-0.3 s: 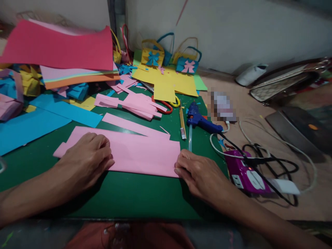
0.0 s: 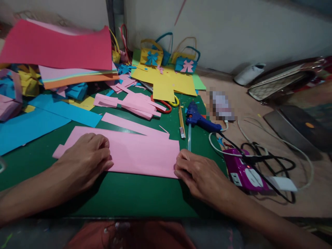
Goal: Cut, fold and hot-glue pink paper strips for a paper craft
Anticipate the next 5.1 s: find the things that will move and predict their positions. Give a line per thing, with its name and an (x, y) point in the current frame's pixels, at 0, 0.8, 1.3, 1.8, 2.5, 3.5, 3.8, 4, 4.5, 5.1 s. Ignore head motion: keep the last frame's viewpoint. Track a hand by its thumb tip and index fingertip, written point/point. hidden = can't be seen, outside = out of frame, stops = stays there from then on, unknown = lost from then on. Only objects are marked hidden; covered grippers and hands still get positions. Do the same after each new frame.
left hand: (110, 157)/(105, 166) (112, 155)/(106, 163) (112, 152)/(106, 160) (111, 153)/(107, 160) (113, 155)/(105, 162) (113, 155)/(103, 160) (113, 153)/(105, 160) (113, 153)/(106, 159) (114, 164)/(146, 163) (115, 166)/(142, 165)
right hand: (179, 166)/(182, 177) (178, 161)/(180, 170) (177, 159)/(180, 169) (179, 163)/(182, 170) (178, 166)/(181, 166) (180, 164)/(183, 171) (181, 162)/(184, 170) (182, 163)/(184, 169) (175, 175)/(146, 162) (205, 186)/(178, 167)

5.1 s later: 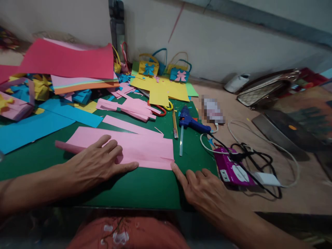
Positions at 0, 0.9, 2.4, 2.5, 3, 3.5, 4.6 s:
wide folded pink paper sheet: (124, 148) (133, 146) (133, 146) (133, 144) (134, 150) stops
left hand: (114, 162)/(139, 161) (131, 167)/(149, 162) (132, 169)/(150, 162) (130, 164)/(147, 158) (130, 160)/(127, 158) (131, 160)/(124, 163) (129, 159)/(124, 163)
right hand: (195, 181)/(172, 164) (178, 174)/(163, 162) (168, 167)/(159, 163) (176, 158)/(165, 155) (175, 161)/(178, 164) (177, 159)/(181, 164) (176, 158)/(181, 162)

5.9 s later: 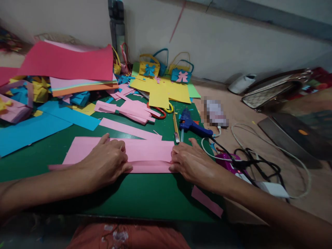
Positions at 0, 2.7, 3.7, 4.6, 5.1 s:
wide folded pink paper sheet: (129, 154) (123, 151) (119, 153) (124, 152) (126, 152)
left hand: (128, 163)/(118, 170) (138, 172)/(153, 168) (158, 218)/(150, 170) (135, 200)/(132, 164) (131, 197)/(126, 163)
right hand: (171, 163)/(178, 170) (188, 181)/(174, 163) (182, 179)/(174, 169) (177, 174)/(169, 165) (138, 159)/(138, 160)

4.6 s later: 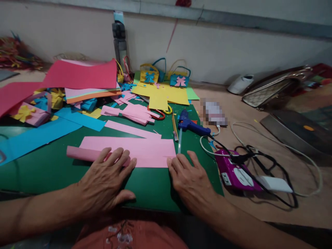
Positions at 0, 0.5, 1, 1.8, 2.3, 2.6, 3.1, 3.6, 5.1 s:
wide folded pink paper sheet: (126, 149) (128, 149) (122, 149) (122, 149) (119, 150) (123, 150) (126, 148) (125, 150) hidden
left hand: (136, 192)/(134, 160) (132, 189)/(129, 159) (100, 154)/(101, 138) (80, 152)/(75, 160) (80, 155)/(76, 161) (80, 154)/(78, 152) (137, 216)/(134, 159) (88, 206)/(79, 155) unknown
right hand: (176, 169)/(168, 162) (139, 155)/(139, 157) (136, 155)/(138, 159) (136, 153)/(138, 158) (134, 151)/(136, 153) (142, 163)/(132, 155) (143, 167)/(136, 163) (144, 163)/(134, 159) (183, 130)/(177, 125)

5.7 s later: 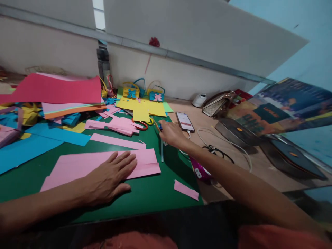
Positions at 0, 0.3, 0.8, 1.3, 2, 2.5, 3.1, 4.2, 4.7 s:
wide folded pink paper sheet: (103, 167) (93, 170) (93, 171) (93, 170) (94, 169) (95, 169) (96, 169) hidden (102, 167)
yellow craft knife: (157, 127) (165, 155) (162, 167) (171, 164) (166, 174) (165, 179) (164, 179) (156, 180) (151, 179)
left hand: (129, 185)/(139, 162) (119, 188)/(131, 166) (120, 188)/(131, 166) (120, 194)/(134, 169) (121, 199)/(134, 170) (121, 202)/(135, 173) (120, 206)/(136, 175) unknown
right hand: (157, 132)/(158, 127) (172, 159)/(167, 159) (171, 175)/(166, 173) (174, 164)/(167, 161) (180, 178)/(169, 175) (179, 181)/(167, 178) (175, 182)/(168, 182) (167, 181)/(161, 184) (161, 179)/(155, 181)

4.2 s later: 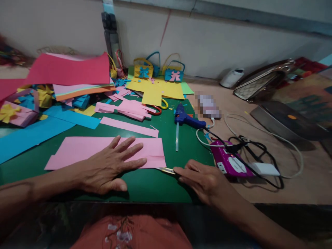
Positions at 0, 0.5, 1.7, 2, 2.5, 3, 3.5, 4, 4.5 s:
wide folded pink paper sheet: hidden (111, 153) (125, 145) (126, 146) (125, 146) (126, 147) (133, 142) (136, 139) (135, 139)
yellow craft knife: (169, 171) (164, 170) (171, 158) (169, 160) (156, 159) (146, 160) (157, 153) (159, 152) (157, 155)
right hand: (182, 175)/(175, 177) (175, 171)/(168, 172) (184, 161)/(174, 160) (180, 161)/(172, 160) (169, 162)/(162, 163) (158, 163)/(152, 164) (167, 154)/(162, 156) (169, 153)/(164, 155) (167, 156)/(161, 155)

